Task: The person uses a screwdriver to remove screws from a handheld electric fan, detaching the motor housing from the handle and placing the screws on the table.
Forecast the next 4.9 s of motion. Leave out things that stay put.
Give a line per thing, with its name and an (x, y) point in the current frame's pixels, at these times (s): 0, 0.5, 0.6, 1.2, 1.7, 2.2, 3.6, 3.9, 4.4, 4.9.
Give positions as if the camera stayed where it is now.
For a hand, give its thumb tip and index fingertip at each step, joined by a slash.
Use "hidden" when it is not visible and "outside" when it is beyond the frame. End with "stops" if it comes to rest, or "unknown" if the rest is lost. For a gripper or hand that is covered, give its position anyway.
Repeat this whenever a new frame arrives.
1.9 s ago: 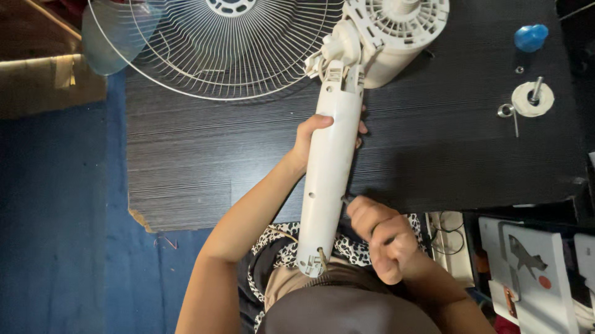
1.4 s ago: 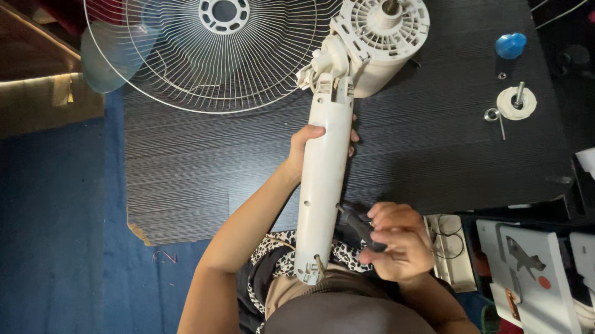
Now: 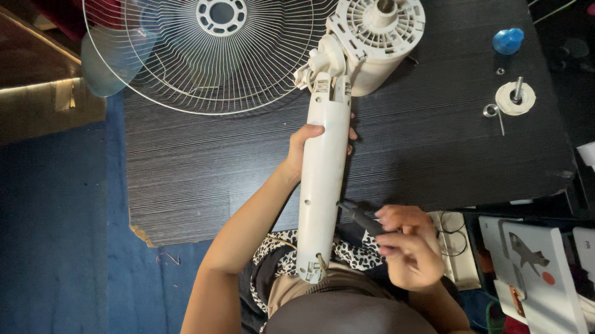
black-handled screwdriver: (365, 221) (358, 223) (357, 223) (366, 219) (358, 225) (334, 228) (327, 210) (341, 216) (336, 225) (330, 215)
left hand: (318, 128)/(351, 116) (319, 127)/(353, 116) (318, 128)/(352, 116) (318, 129)/(350, 117) (324, 130)/(352, 120) (326, 129)/(353, 133) (319, 122)/(350, 111) stops
right hand: (382, 241)/(383, 240) (378, 252)/(377, 245) (386, 262)/(379, 248) (387, 239)/(392, 234) (386, 244)/(389, 238) (337, 256)/(351, 239) (351, 242)/(348, 237) (343, 243)/(355, 229) (345, 266)/(341, 250) (357, 249)/(344, 244)

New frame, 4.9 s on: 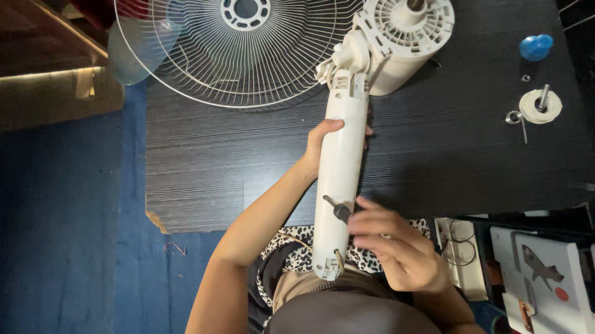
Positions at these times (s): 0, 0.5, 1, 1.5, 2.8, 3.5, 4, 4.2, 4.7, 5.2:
white fan handle with blue button panel: (339, 171) (339, 171) (341, 169) (342, 168) (343, 169) (343, 168) (341, 169) (339, 170) (341, 168) (366, 173)
black-handled screwdriver: (344, 213) (353, 222) (352, 221) (359, 220) (358, 220) (408, 197) (420, 138) (430, 130) (415, 125) (415, 125)
left hand: (338, 121)/(368, 115) (338, 123)/(367, 116) (338, 122)/(366, 119) (340, 123)/(368, 124) (343, 123)/(370, 126) (341, 123)/(370, 128) (340, 119)/(368, 113) (339, 119)/(367, 111) (346, 114)/(370, 124) (387, 119)/(357, 93)
right hand: (370, 249)/(358, 243) (366, 261)/(367, 247) (360, 251)/(368, 234) (366, 250)/(381, 238) (369, 248)/(373, 242) (432, 204)/(446, 192) (444, 141)/(456, 135) (444, 135)/(459, 130) (407, 154)/(413, 143) (380, 160)/(346, 167)

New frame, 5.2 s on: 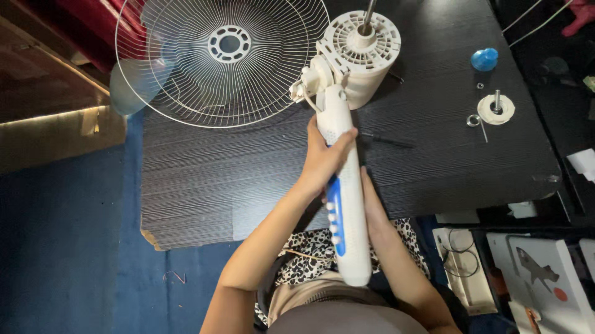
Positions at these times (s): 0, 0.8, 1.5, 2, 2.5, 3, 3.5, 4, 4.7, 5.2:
white fan handle with blue button panel: (344, 184) (352, 180) (356, 186) (354, 185) (352, 192) (350, 196) (349, 186) (344, 186) (326, 186) (331, 182)
left hand: (354, 132)/(328, 114) (382, 234)/(385, 195) (389, 260)/(395, 222) (404, 278)/(400, 242) (398, 270)/(381, 248) (397, 285)/(384, 255) (397, 269)/(383, 242) (365, 268)/(380, 229) (309, 269)/(322, 235) (340, 261)/(330, 221)
right hand: (356, 172)/(327, 181) (371, 169)/(338, 163) (364, 166)/(322, 183) (368, 165)/(320, 183) (365, 165)/(315, 189) (351, 166)/(322, 177) (360, 170)/(328, 172) (363, 164)/(330, 171) (352, 197)/(341, 178) (360, 200)/(356, 172)

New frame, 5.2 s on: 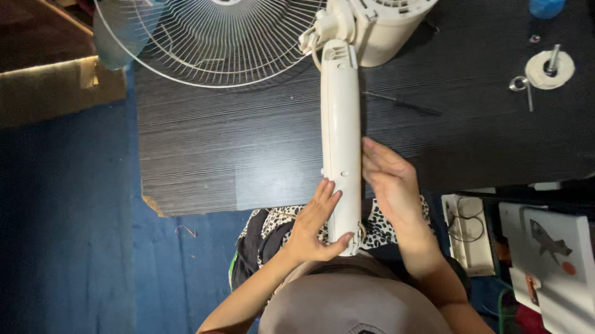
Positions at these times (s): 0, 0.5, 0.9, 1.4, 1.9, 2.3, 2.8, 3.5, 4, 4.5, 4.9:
white fan handle with blue button panel: (341, 148) (342, 150) (339, 149) (342, 154) (350, 162) (348, 164) (348, 161) (341, 149) (334, 151) stops
black-handled screwdriver: (403, 104) (403, 104) (403, 104) (403, 104) (403, 104) (403, 104) (403, 104) (403, 104) (414, 128) (384, 196) (378, 195)
left hand: (346, 234)/(337, 192) (353, 232)/(330, 194) (351, 232)/(319, 185) (358, 230)/(328, 177) (396, 256)/(397, 219) (403, 249)/(394, 225) (407, 257)/(398, 230) (344, 157)/(342, 144) (319, 158)/(351, 156) stops
right hand: (372, 169)/(370, 138) (546, 70)/(572, 11) (548, 70)/(571, 12) (364, 149)/(364, 130) (370, 141)/(334, 143) (365, 144)/(327, 148) (361, 134)/(317, 156) (376, 152)/(362, 138) (416, 131)/(429, 119) (396, 204)/(424, 192) (385, 212)/(409, 191)

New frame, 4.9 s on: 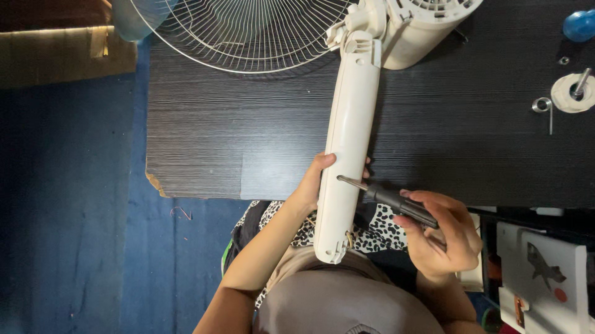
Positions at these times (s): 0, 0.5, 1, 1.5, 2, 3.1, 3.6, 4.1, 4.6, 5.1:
white fan handle with blue button panel: (348, 148) (349, 148) (349, 148) (349, 148) (350, 149) (299, 144) (267, 152) (259, 132) (281, 126) (278, 134)
black-handled screwdriver: (392, 199) (398, 186) (398, 187) (442, 171) (439, 103) (449, 88) stops
left hand: (332, 155)/(365, 157) (334, 154)/(367, 158) (336, 156)/(365, 157) (338, 156)/(365, 156) (339, 152)/(367, 151) (313, 165)/(283, 110) (279, 169)/(262, 114) (292, 143)/(256, 107) (294, 118)/(260, 99) (292, 122)/(258, 101)
right hand: (396, 215)/(425, 198) (425, 206)/(445, 181) (429, 204)/(444, 186) (479, 185)/(501, 174) (456, 119)/(470, 117) (487, 157)/(479, 130) outside outside unknown

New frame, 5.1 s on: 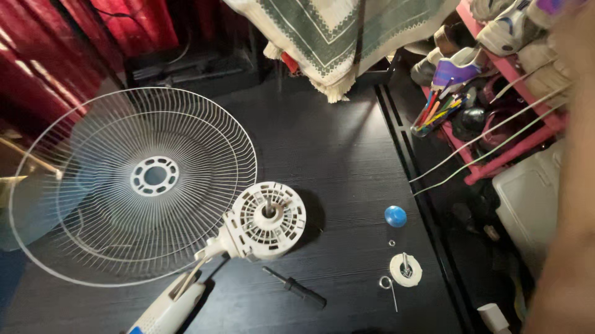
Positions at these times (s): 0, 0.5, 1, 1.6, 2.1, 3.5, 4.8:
white fan handle with blue button panel: (162, 315) outside outside outside outside outside (100, 331)
black-handled screwdriver: (295, 287) (295, 287) (295, 276) (299, 272) stops
left hand: (180, 298)/(142, 282) outside/(146, 316) outside/(136, 328) outside/(149, 310) outside/(153, 306) outside/(133, 305) (144, 327)/(138, 288)
right hand: (494, 56)/(535, 10) (324, 309)/(322, 283) (304, 286)/(311, 267) (308, 282)/(312, 269) stops

